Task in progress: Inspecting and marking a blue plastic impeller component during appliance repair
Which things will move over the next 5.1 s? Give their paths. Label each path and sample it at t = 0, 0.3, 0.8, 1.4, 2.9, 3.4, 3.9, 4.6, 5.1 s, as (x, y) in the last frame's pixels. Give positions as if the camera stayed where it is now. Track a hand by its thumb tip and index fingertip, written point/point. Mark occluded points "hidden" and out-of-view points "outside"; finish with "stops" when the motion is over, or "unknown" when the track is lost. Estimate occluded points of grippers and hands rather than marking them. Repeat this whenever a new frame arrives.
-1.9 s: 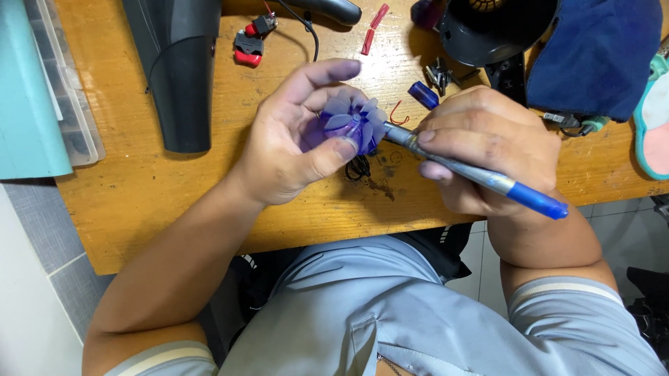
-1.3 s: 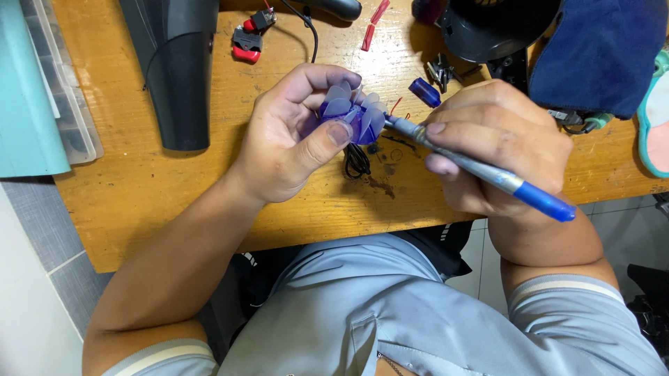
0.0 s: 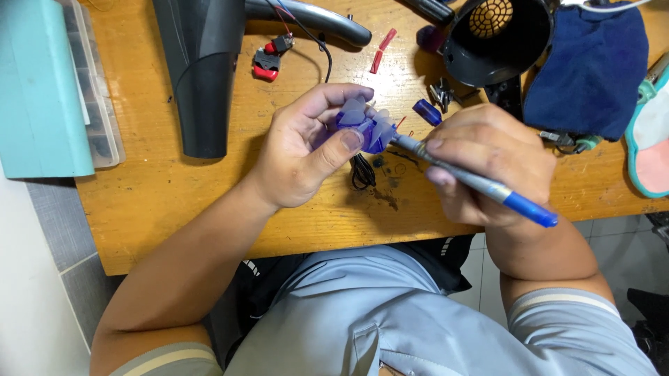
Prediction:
right hand: (434, 168)/(429, 151) (447, 165)/(442, 148) (438, 169)/(435, 148) (435, 170)/(432, 151) (436, 169)/(432, 150) (430, 170)/(427, 152) (428, 176)/(426, 154) (430, 174)/(431, 154) (435, 171)/(436, 150)

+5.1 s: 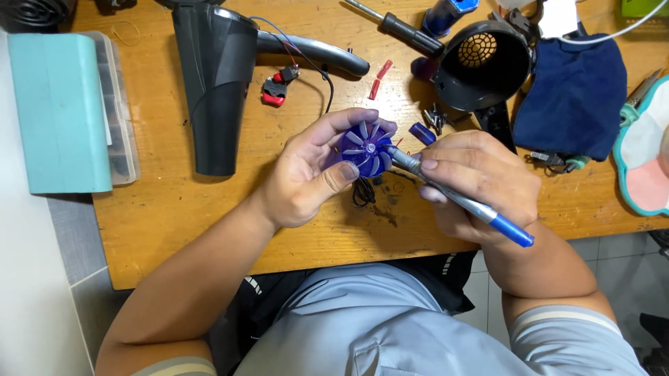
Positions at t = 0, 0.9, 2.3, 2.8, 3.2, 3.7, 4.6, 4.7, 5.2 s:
blue translucent plastic impeller: (367, 148) (365, 145) (354, 140) (355, 144) (327, 133) (340, 131) (362, 164) (366, 162) (373, 149)
silver and blue marker pen: (460, 197) (458, 194) (471, 199) (457, 203) (470, 210) (473, 197) (415, 164) (416, 163) (465, 157)
left hand: (359, 169)/(376, 116) (355, 163)/(371, 115) (326, 132)/(364, 109) (329, 132)/(372, 115) (308, 111)/(361, 119) (310, 114)/(359, 110) (344, 128)/(388, 170) (340, 126)/(390, 166) (381, 184)/(377, 113)
right hand: (426, 187)/(427, 168) (424, 182)/(424, 165) (440, 190)/(441, 170) (423, 194)/(422, 176) (441, 204)/(445, 185) (442, 191)/(446, 169) (383, 181)/(401, 161) (383, 180)/(403, 160) (447, 162)/(438, 144)

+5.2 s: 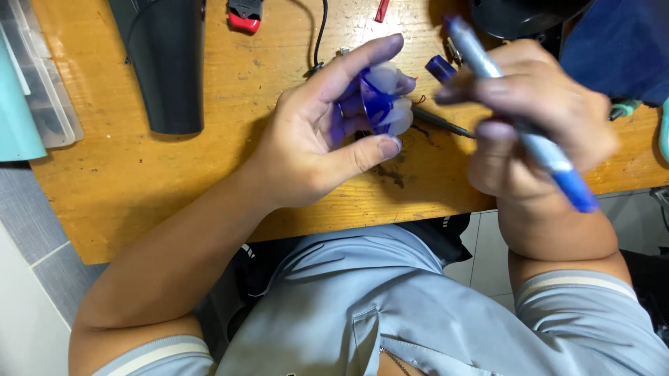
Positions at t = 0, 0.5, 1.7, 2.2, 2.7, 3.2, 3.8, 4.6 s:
blue translucent plastic impeller: (385, 99) (384, 104) (384, 114) stops
silver and blue marker pen: (520, 113) (524, 150) (525, 159) (520, 160) (528, 157) (517, 158) (518, 156) (504, 160)
right hand: (493, 121)/(479, 93) (477, 148)/(463, 119) (480, 159)/(466, 126) (473, 161)/(461, 125) (484, 157)/(470, 124) (470, 158)/(458, 125) (473, 156)/(460, 123) (455, 159)/(442, 125)

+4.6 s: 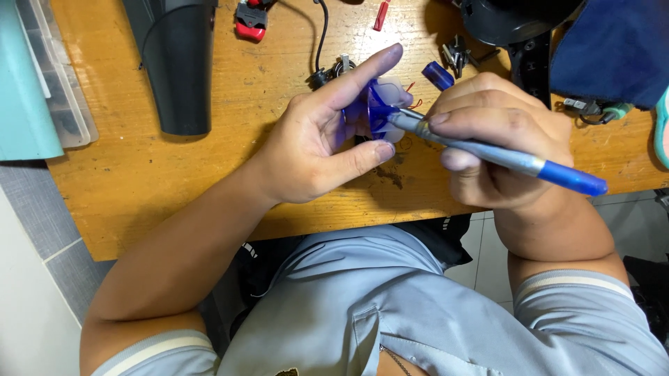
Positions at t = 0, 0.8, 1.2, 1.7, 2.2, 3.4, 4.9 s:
blue translucent plastic impeller: (385, 110) (383, 106) (385, 107) (387, 109) (385, 107) (386, 105) (386, 90)
silver and blue marker pen: (495, 155) (519, 150) (494, 152) (493, 154) (496, 151) (495, 150) (522, 136)
left hand: (389, 148)/(394, 53) (388, 145)/(390, 49) (391, 146)/(393, 51) (392, 147)/(394, 53) (391, 146)/(391, 51) (390, 145)/(390, 54) (389, 132)/(387, 37)
right hand: (449, 154)/(438, 123) (476, 147)/(469, 116) (448, 149)/(442, 121) (448, 150)/(440, 121) (451, 147)/(443, 118) (449, 150)/(439, 118) (479, 137)/(467, 105)

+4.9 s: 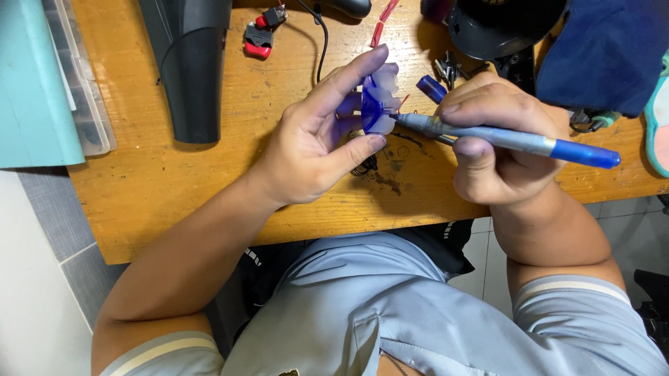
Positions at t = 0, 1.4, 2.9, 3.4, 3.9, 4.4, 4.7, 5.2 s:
blue translucent plastic impeller: (378, 100) (376, 99) (376, 98) (376, 98) (374, 101) (370, 97) (365, 89) (370, 94)
silver and blue marker pen: (502, 139) (470, 161) (481, 142) (479, 144) (479, 146) (482, 140) (485, 136) (477, 138)
left hand: (383, 139)/(378, 53) (382, 120)/(365, 61) (375, 125)/(381, 58) (376, 128)/(380, 65) (366, 127)/(373, 73) (363, 122)/(367, 70) (355, 112)/(357, 59) (361, 118)/(368, 67)
right hand: (462, 140)/(452, 112) (429, 158)/(419, 131) (441, 136)/(424, 122) (441, 144)/(424, 128) (438, 145)/(427, 120) (442, 139)/(430, 115) (450, 138)/(434, 115) (438, 134)/(429, 111)

